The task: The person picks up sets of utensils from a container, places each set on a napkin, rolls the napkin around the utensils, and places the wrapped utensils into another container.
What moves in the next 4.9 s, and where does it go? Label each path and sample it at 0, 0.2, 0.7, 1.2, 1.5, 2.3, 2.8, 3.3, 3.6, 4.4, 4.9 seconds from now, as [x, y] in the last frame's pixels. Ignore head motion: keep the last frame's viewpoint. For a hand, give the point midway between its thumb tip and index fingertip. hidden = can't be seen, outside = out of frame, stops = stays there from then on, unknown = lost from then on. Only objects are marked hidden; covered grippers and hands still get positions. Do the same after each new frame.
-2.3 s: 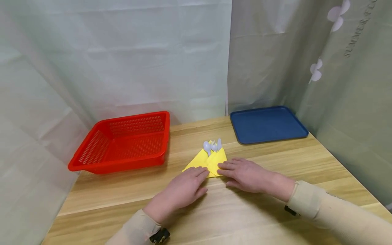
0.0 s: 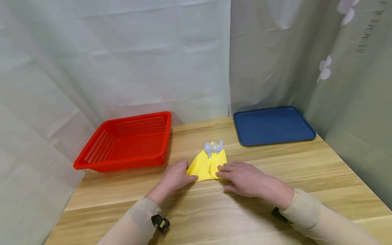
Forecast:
yellow napkin: [208, 166] [208, 166] [208, 166] [210, 164] [211, 164] [216, 162] [216, 161] [217, 161] [218, 160] [220, 160] [221, 162]
left hand: [187, 175] [188, 173] [188, 170] [192, 167] [194, 164] [202, 169] [205, 170] [206, 171] [209, 170] [214, 171] [214, 174]

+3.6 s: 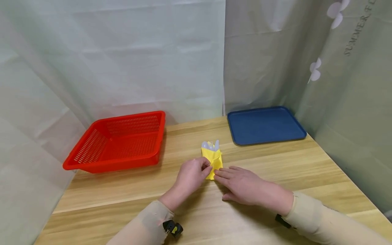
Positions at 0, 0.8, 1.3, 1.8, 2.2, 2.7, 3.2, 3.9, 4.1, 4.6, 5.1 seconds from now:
left hand: [204, 169] [208, 170] [209, 174] [209, 180] [211, 181] [211, 182] [211, 183] [206, 184] [202, 175] [199, 166] [200, 171]
right hand: [212, 188] [213, 188] [222, 188] [227, 169] [222, 174] [223, 178] stops

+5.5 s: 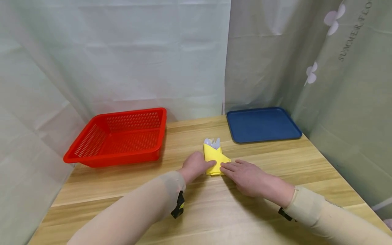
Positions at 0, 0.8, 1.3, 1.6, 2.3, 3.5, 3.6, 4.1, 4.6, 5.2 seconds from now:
yellow napkin: [215, 159] [216, 158] [217, 158] [217, 157] [209, 146] [195, 137] stops
set of white plastic utensils: [213, 144] [214, 142] [215, 140] [215, 139] [206, 128] [191, 121] stops
left hand: [204, 166] [205, 166] [207, 163] [209, 161] [206, 153] [197, 144] stops
right hand: [223, 175] [222, 176] [222, 176] [222, 176] [217, 167] [201, 150] [200, 149] stops

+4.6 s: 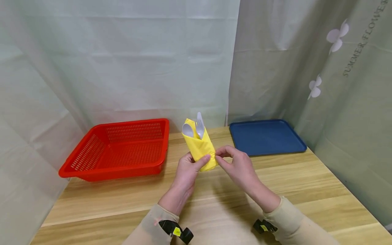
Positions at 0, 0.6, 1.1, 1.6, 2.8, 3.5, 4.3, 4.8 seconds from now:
yellow napkin: [200, 147] [202, 147] [201, 148] [201, 149] [200, 148] [189, 146] [170, 142] [158, 141]
set of white plastic utensils: [195, 129] [197, 129] [196, 130] [196, 131] [195, 129] [184, 126] [168, 121] [157, 120]
left hand: [202, 153] [203, 154] [203, 154] [203, 154] [201, 153] [189, 153] [169, 150] [157, 150]
right hand: [209, 157] [209, 159] [209, 159] [209, 159] [208, 160] [203, 162] [187, 165] [176, 165]

